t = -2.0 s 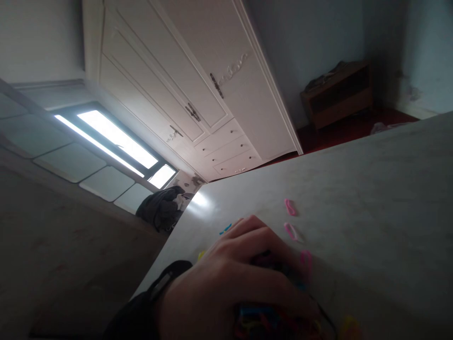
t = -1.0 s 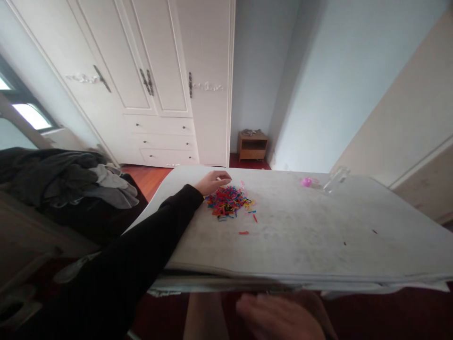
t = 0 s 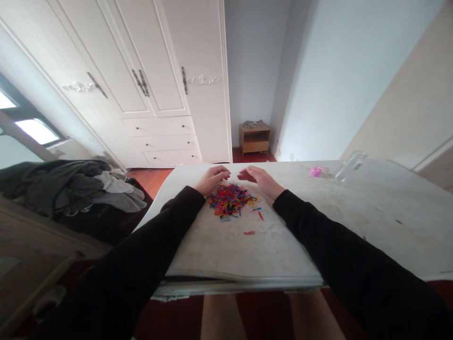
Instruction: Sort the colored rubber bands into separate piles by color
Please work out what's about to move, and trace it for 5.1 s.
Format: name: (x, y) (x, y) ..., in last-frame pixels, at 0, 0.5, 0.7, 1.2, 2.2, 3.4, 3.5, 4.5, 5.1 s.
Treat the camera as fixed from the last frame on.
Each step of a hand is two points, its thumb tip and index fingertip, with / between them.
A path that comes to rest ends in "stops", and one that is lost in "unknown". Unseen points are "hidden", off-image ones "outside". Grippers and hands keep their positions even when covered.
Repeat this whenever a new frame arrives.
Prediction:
pile of multicolored rubber bands: (230, 200) (226, 200) (222, 201) (226, 193) (221, 201) (236, 199) (239, 198) (237, 206) (218, 198)
left hand: (230, 173)/(230, 175) (209, 156)/(213, 161) (214, 158)/(216, 162) (220, 162)/(220, 166) (226, 168)/(225, 171) (225, 167)/(224, 170) (225, 167)/(224, 170) (225, 171)/(225, 173) (221, 168)/(221, 169)
right hand: (242, 168)/(239, 177) (233, 221)/(221, 182) (220, 218)/(214, 195) (226, 188)/(225, 184) (222, 206)/(216, 197) (199, 214)/(201, 203) (207, 205)/(208, 204) (251, 232)/(229, 191) (217, 201)/(208, 194)

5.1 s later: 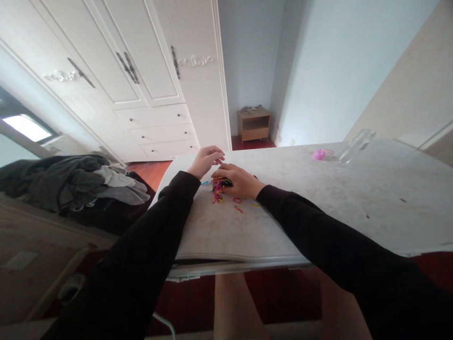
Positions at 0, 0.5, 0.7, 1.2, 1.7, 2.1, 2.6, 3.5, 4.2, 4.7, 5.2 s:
pile of multicolored rubber bands: (222, 186) (224, 188) (224, 188) (216, 191) (208, 185) (214, 189) stops
left hand: (223, 156)/(223, 157) (219, 158)/(220, 159) (219, 157)/(220, 158) (219, 156)/(221, 158) (218, 154)/(219, 156) (218, 154)/(218, 156) (215, 153)/(217, 155) (215, 156)/(216, 158) (225, 173)/(226, 171) (226, 169)/(225, 166) (234, 174)/(232, 169)
right hand: (220, 189)/(211, 182) (248, 192)/(242, 163) (257, 211)/(247, 176) (217, 215)/(210, 179) (205, 188)/(202, 181) (234, 183)/(231, 171) (228, 190)/(229, 189) (235, 180)/(232, 180) (241, 177)/(234, 177) (239, 176)/(234, 175) (237, 173)/(233, 170)

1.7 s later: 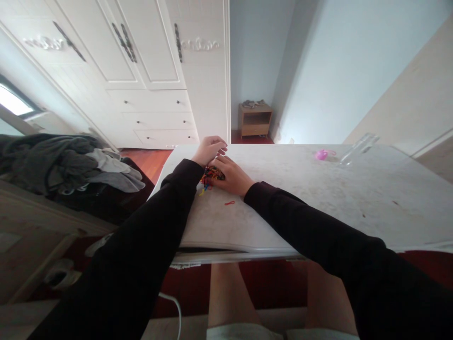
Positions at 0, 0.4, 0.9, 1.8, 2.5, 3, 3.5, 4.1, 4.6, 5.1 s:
left hand: (224, 146)/(225, 148) (223, 146)/(224, 147) (221, 145)/(223, 146) (220, 147)/(221, 150) (229, 165)/(230, 164) (231, 161)/(230, 158) (239, 167)/(237, 162) (239, 168)/(237, 163) (232, 161)/(232, 160) (232, 159)/(232, 159)
right hand: (209, 179)/(207, 171) (239, 176)/(236, 164) (233, 182)/(234, 182) (240, 173)/(237, 173) (245, 171)/(238, 170) (243, 169)/(238, 169) (241, 166)/(238, 163) (242, 166)/(239, 165) (243, 182)/(239, 180) (234, 181)/(232, 181)

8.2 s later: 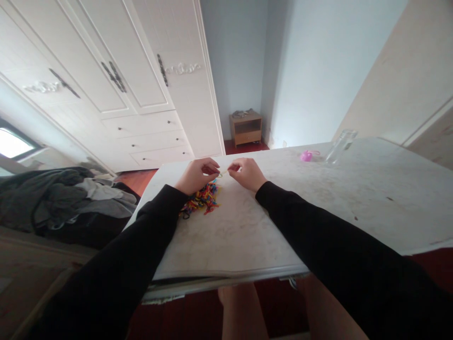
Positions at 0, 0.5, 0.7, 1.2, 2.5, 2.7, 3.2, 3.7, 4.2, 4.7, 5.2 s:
yellow rubber band: (225, 172) (238, 179) (236, 183) (232, 188) stops
blue rubber band: (219, 174) (219, 173) (218, 173) (221, 174) (230, 171) (237, 194) (239, 208) stops
left hand: (220, 175)/(219, 170) (218, 174)/(217, 170) (217, 175)/(217, 170) (219, 174)/(219, 169) (217, 174)/(220, 168) (217, 173)/(219, 168) (218, 173)/(220, 168) (215, 175)/(217, 172) (212, 184)/(215, 186) (213, 186)/(214, 187) (213, 172)/(212, 178)
right hand: (230, 171)/(227, 173) (238, 179)/(235, 180) (237, 184)/(234, 184) (234, 187)/(231, 189) (236, 174)/(235, 176) (240, 193)/(238, 195) (240, 196)/(235, 195) (234, 183)/(231, 185) (236, 174)/(236, 177) (244, 160)/(244, 164) (223, 193)/(222, 197)

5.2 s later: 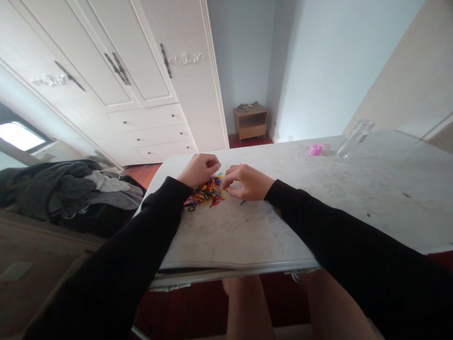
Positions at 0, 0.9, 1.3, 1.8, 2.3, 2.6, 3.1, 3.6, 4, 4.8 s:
left hand: (218, 165)/(217, 172) (217, 158)/(217, 168) (214, 178)/(219, 180) (214, 181)/(219, 181) (214, 181)/(220, 181) (215, 185)/(220, 183) (212, 173)/(216, 169) (211, 177)/(213, 177) (210, 178)/(214, 178) (206, 165)/(209, 164)
right hand: (228, 186)/(228, 191) (227, 181)/(224, 185) (241, 161)/(238, 165) (248, 152)/(247, 157) (247, 153)/(246, 158) (247, 153)/(246, 159) (245, 153)/(244, 160) (244, 156)/(243, 161) (244, 157)/(243, 163) (240, 162)/(238, 167)

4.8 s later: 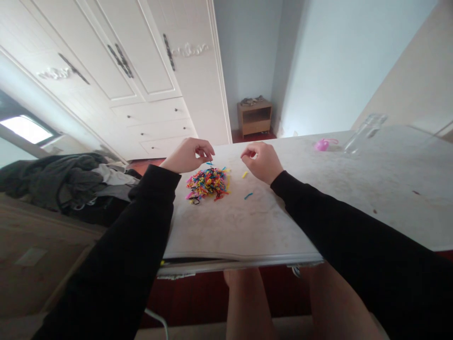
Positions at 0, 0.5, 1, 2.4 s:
red rubber band: (212, 158) (230, 165) (271, 157) hidden
left hand: (210, 159)/(212, 158) (230, 160)/(228, 160) (234, 163)/(229, 160) (240, 166)/(241, 163)
right hand: (244, 156)/(242, 161) (229, 167)/(231, 169) (271, 159)/(271, 159) (243, 168)/(242, 164)

